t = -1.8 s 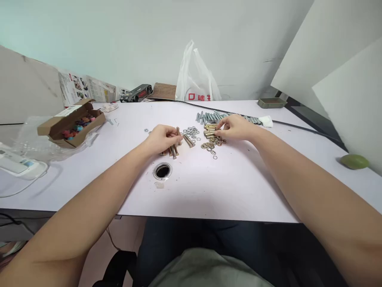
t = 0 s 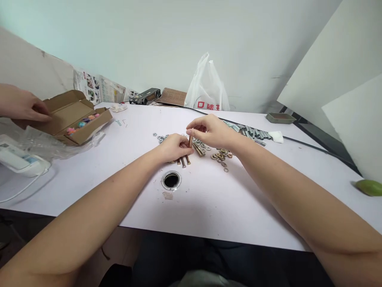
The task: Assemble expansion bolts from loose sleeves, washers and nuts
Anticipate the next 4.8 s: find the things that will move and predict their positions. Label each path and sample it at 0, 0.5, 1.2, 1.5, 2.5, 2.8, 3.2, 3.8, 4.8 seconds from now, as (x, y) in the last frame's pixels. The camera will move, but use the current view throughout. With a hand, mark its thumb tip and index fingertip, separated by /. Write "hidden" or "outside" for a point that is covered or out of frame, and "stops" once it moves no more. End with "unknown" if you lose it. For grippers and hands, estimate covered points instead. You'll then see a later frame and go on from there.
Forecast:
flat brass washer: hidden hidden hidden hidden hidden hidden (215, 156) (197, 130) (191, 137)
right hand: (190, 132)/(188, 134) (227, 145)/(227, 149) (221, 152)/(229, 154) (224, 151)/(229, 154) (220, 155)/(223, 158) (220, 155)/(222, 158) (216, 155)/(219, 158) (198, 128)/(200, 135) (193, 134)/(195, 141)

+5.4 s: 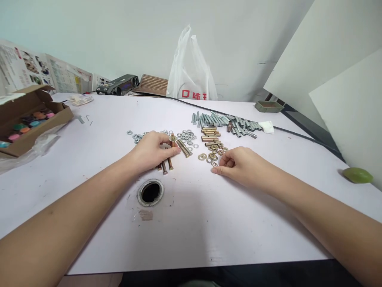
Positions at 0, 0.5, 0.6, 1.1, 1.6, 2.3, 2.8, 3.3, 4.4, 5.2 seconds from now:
brass bolt: (173, 140) (172, 143) (173, 143) (171, 143) (170, 143) (170, 144) (169, 143) (170, 142) (168, 143) (135, 118)
thin spring washer: (213, 170) (178, 132) (173, 133) (171, 135) hidden hidden hidden hidden hidden hidden
brass hex nut: hidden hidden hidden hidden hidden (209, 145) (169, 136) (170, 138) (170, 139) (142, 115)
left hand: (183, 150)/(178, 152) (182, 152)/(178, 153) (182, 152)/(177, 153) (180, 150)/(176, 153) (180, 151)/(177, 154) (180, 153)/(176, 153) (179, 154)/(175, 155) (179, 154)/(173, 158) (177, 153)/(175, 153) (144, 126)/(139, 134)
right hand: (214, 170)/(224, 174) (179, 132)/(191, 145) (173, 129)/(183, 141) (170, 130)/(180, 143) (192, 126)/(207, 134) (208, 148)/(212, 148) (176, 141)/(169, 138) (172, 145)/(172, 137) (195, 117)/(202, 145) (181, 147)/(179, 141)

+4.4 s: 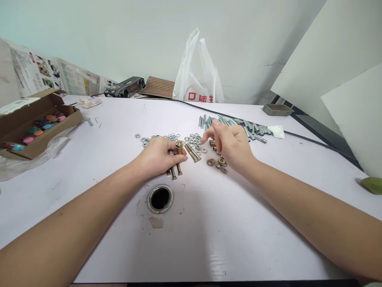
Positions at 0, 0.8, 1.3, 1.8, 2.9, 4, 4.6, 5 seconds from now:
brass bolt: (179, 148) (147, 123) hidden hidden (70, 142) stops
brass hex nut: (179, 143) (152, 119) hidden hidden hidden hidden hidden hidden
brass bolt: (179, 169) (179, 169) (179, 169) (178, 163) (180, 151) stops
brass sleeve: hidden hidden hidden (222, 148) (215, 143) (185, 134) (179, 147) (180, 149)
flat brass washer: hidden hidden hidden hidden hidden hidden (209, 161) (199, 146)
left hand: (187, 158)/(184, 157) (153, 130)/(148, 138) (87, 143)/(65, 138) unknown
right hand: (208, 122)/(214, 151) (191, 152)/(190, 146) (194, 160)/(190, 156) (180, 170)/(194, 174) (219, 148)/(222, 147) (185, 130)/(185, 133) (211, 164)/(212, 160) (199, 152)/(204, 154)

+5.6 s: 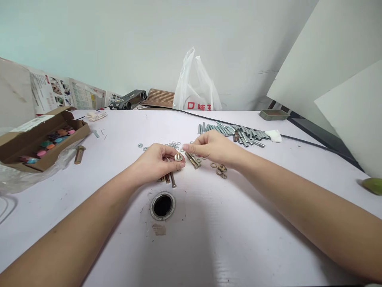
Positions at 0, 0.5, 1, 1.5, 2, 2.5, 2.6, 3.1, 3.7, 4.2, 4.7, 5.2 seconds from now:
thin spring washer: hidden hidden (225, 176) (219, 175) (177, 153) hidden hidden hidden hidden hidden hidden hidden
brass hex nut: hidden hidden hidden hidden hidden (225, 157) (228, 157) (224, 153) (177, 151) (177, 152) stops
left hand: (186, 165)/(184, 166) (188, 166)/(184, 165) (187, 166)/(183, 165) (185, 167)/(182, 167) (186, 168)/(181, 169) (186, 166)/(183, 167) (186, 166)/(183, 167) (186, 166)/(182, 167) (185, 166)/(182, 168) (185, 166)/(180, 169) (185, 167)/(176, 170) (184, 166)/(172, 170)
right hand: (185, 151)/(204, 156) (206, 160)/(209, 161) (221, 159)/(222, 160) (220, 176)/(225, 175) (174, 152)/(180, 159) (227, 159)/(231, 157) (228, 162)/(229, 156) (224, 154)/(228, 156) (178, 151)/(184, 158) (180, 150)/(179, 158) (179, 152)/(182, 158) (177, 159)/(183, 155)

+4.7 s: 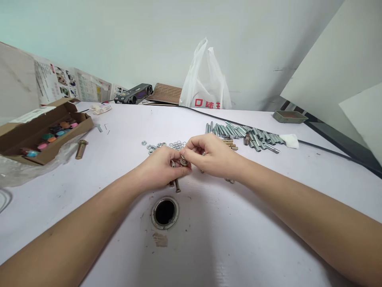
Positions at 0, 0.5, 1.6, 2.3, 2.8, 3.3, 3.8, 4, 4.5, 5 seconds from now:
brass bolt: (183, 161) (182, 159) (182, 160) (182, 158) (172, 156) (176, 160) (172, 160) (173, 160) (174, 159) (176, 164)
brass hex nut: (183, 155) (182, 157) (182, 159) (184, 154) (184, 157) (182, 159) (183, 160) (185, 161) (187, 159) (189, 163)
left hand: (190, 171)/(181, 174) (190, 171)/(177, 174) (190, 171)/(185, 174) (191, 169)/(187, 175) (173, 142)/(155, 163) (173, 146)/(158, 168) (172, 145)/(158, 167) (173, 146)/(161, 167) (170, 144)/(158, 165) (173, 148)/(160, 169)
right hand: (186, 155)/(189, 162) (183, 163)/(189, 158) (189, 158)/(180, 162) (192, 157)/(185, 159) (187, 161)/(181, 154) (184, 158)/(190, 167) (185, 161)/(188, 168) (185, 158)/(191, 172) (187, 167)/(190, 166) (187, 151)/(205, 180)

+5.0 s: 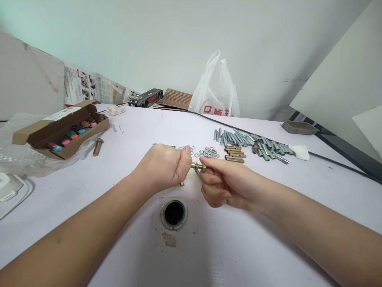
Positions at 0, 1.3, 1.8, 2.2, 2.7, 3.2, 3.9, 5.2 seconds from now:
brass bolt: (196, 166) hidden (103, 147) stops
brass bolt: (203, 177) (203, 177) (204, 170) (195, 171) (196, 164) (197, 165) (198, 164) (135, 127)
brass sleeve: hidden hidden hidden hidden (238, 161) (231, 156) (195, 149) hidden
left hand: (188, 151)/(174, 170) (127, 140)/(103, 147) (113, 139)/(81, 142) unknown
right hand: (201, 155)/(217, 184) (204, 172)/(213, 177) (209, 177)/(220, 184) (200, 177)/(208, 185) (196, 174)/(199, 180) (232, 162)/(231, 161) (212, 146)/(213, 146) (169, 115)/(175, 114)

